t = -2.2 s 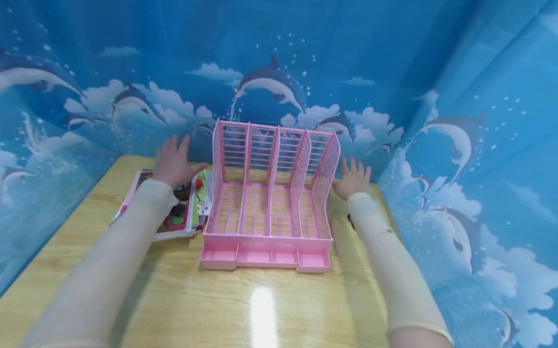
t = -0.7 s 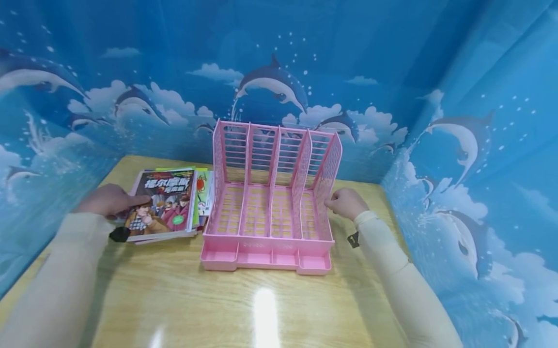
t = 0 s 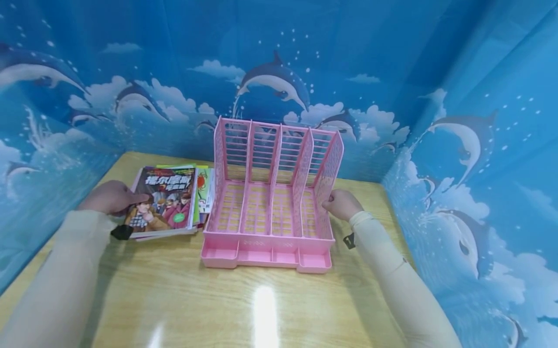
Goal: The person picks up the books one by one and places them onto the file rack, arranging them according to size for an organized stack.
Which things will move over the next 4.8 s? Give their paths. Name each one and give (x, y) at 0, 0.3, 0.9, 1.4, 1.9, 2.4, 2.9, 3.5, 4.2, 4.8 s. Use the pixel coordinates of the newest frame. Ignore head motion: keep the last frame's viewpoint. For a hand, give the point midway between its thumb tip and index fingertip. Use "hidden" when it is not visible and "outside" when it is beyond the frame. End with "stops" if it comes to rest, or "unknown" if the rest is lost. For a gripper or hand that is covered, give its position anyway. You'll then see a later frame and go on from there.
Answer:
dark red detective book: (161, 200) (160, 197) (158, 160) (146, 127) (178, 128) (206, 144) (214, 155) (220, 163) (237, 177) (240, 182)
left hand: (138, 203) (132, 198) (132, 167) (137, 146) (179, 156) (208, 176) (214, 181) (219, 185) (235, 198) (241, 196)

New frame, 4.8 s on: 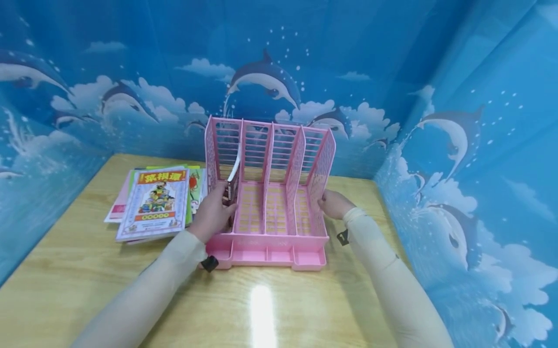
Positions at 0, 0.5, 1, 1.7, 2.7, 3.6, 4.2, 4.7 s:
left hand: (234, 196) (236, 196) (231, 192) (198, 175) (139, 179) (134, 208) (137, 209) (136, 205)

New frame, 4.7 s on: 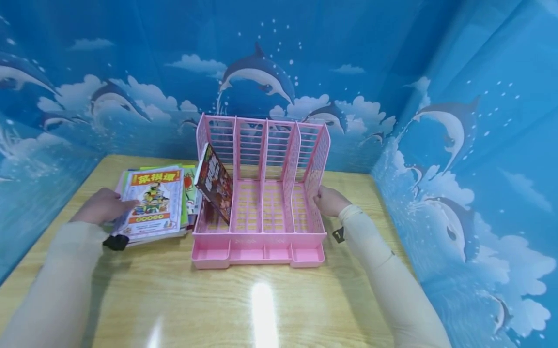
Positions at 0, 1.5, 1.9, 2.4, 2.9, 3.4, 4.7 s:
lavender chess book: (151, 203) (144, 160) (151, 163) (161, 163) (180, 160) (192, 161) (228, 179)
left hand: (129, 206) (129, 165) (146, 169) (162, 174) (180, 168) (192, 169) (229, 186)

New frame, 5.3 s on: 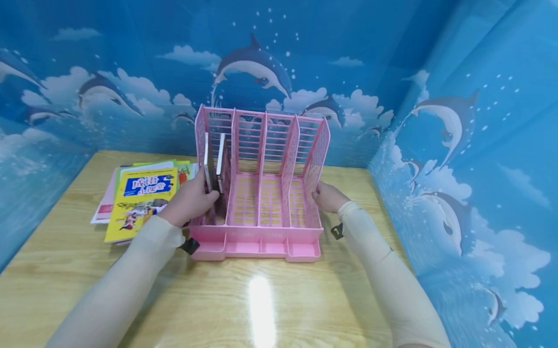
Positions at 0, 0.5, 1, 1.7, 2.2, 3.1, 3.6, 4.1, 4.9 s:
lavender chess book: (208, 172) (218, 171) (224, 173) stops
yellow book with blue title panel: (143, 202) (143, 202) (143, 202) (143, 202) (143, 202) (144, 203) (144, 203) (138, 203) (126, 178)
left hand: (213, 175) (216, 178) (225, 182) (210, 177) (168, 169) (116, 202) (126, 203) (116, 201) (102, 160)

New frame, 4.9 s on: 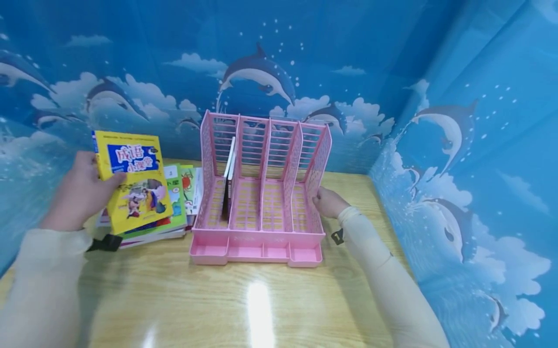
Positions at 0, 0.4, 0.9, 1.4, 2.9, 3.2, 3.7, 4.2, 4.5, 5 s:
yellow book with blue title panel: (133, 181) (142, 161) (168, 154) (202, 156) (229, 180) stops
left hand: (110, 163) (125, 152) (157, 151) (195, 156) (227, 187) (224, 186) (219, 184) (167, 173) (133, 180) (99, 200)

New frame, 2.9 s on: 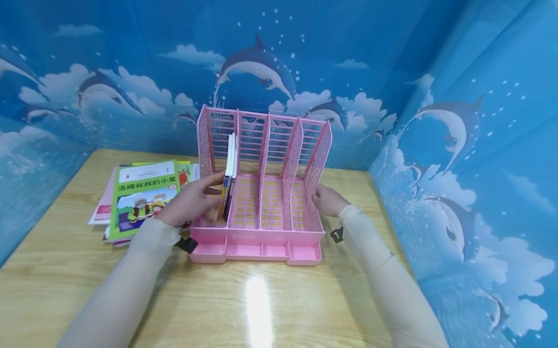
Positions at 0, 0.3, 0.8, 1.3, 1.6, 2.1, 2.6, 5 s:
green illustrated book: (145, 200) (145, 200) (145, 200) (145, 200) (145, 200) (145, 200) (146, 200) (121, 158)
left hand: (225, 185) (222, 184) (217, 182) (163, 171) (128, 178) (93, 198) (108, 206) (99, 164)

